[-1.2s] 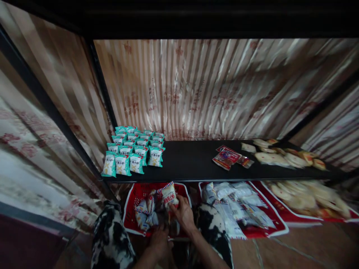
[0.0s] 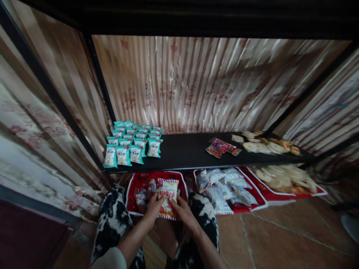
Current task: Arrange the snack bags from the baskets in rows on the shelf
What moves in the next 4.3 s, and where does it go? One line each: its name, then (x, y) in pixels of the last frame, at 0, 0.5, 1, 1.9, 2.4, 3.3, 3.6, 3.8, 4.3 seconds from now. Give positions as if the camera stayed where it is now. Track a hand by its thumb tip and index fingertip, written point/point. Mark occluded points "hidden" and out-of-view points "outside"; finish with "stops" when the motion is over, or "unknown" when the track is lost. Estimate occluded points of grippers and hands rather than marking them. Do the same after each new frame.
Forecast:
white and red snack bag with striped edges: (167, 197) (170, 183) (182, 161) (174, 132) (168, 131) (166, 133) stops
left hand: (166, 193)/(166, 192) (169, 189)/(166, 187) (181, 170)/(174, 166) (174, 139)/(172, 137) (169, 139)/(168, 137) (144, 161)/(145, 156) stops
right hand: (170, 196)/(167, 195) (171, 188)/(171, 187) (183, 169)/(184, 167) (174, 135)/(176, 134) (169, 134)/(171, 133) (157, 151)/(161, 147) (158, 149)/(160, 148) (156, 151)/(159, 149) (154, 153)/(156, 152)

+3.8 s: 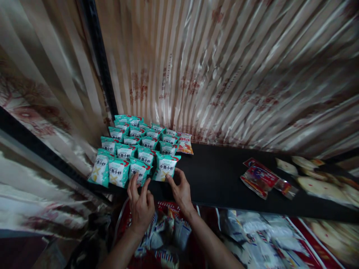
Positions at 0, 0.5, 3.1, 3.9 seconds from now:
teal and white snack bag: (165, 167) (162, 171) (159, 172) (159, 172)
left hand: (147, 191)/(151, 180) (148, 191)/(153, 179) (154, 194)/(162, 187) (154, 193)/(162, 186)
right hand: (169, 175)/(172, 169) (165, 178)/(168, 173) (176, 150)/(174, 147) (173, 148)/(171, 146)

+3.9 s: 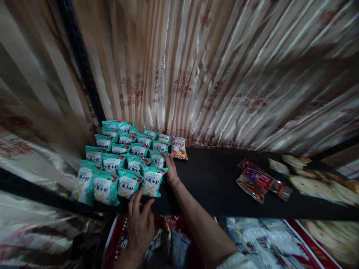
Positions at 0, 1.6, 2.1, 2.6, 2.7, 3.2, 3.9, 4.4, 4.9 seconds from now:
white and red snack bag with striped edges: hidden hidden outside (189, 266) (199, 265) (206, 252) (205, 221) (199, 181) (187, 159)

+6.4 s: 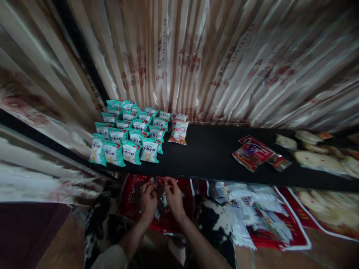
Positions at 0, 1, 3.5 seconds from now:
white and red snack bag with striped edges: hidden (161, 196) (179, 138)
left hand: (152, 192)/(157, 186) (153, 210)/(158, 199) (175, 155)/(180, 142)

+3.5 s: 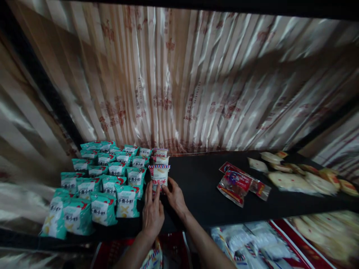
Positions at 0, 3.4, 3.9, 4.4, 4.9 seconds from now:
white and red snack bag with striped edges: hidden hidden (150, 250) (147, 256) outside

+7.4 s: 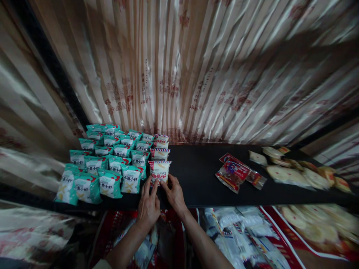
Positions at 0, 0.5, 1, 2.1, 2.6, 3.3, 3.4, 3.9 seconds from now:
white and red snack bag with striped edges: hidden hidden (130, 248) (139, 263) (151, 268) (156, 244) (158, 242) (159, 218)
left hand: (153, 197)/(158, 180) (130, 244)/(136, 234) (124, 244)/(125, 226) (140, 242)/(139, 248) outside/(140, 242) (145, 255)/(146, 233) (146, 251)/(147, 232) (150, 221)/(149, 210)
right hand: (162, 181)/(164, 175) (141, 237)/(140, 228) (130, 245)/(132, 234) (145, 267)/(139, 246) (158, 260)/(156, 247) (174, 226)/(171, 229) (174, 221)/(173, 226) (177, 204)/(172, 202)

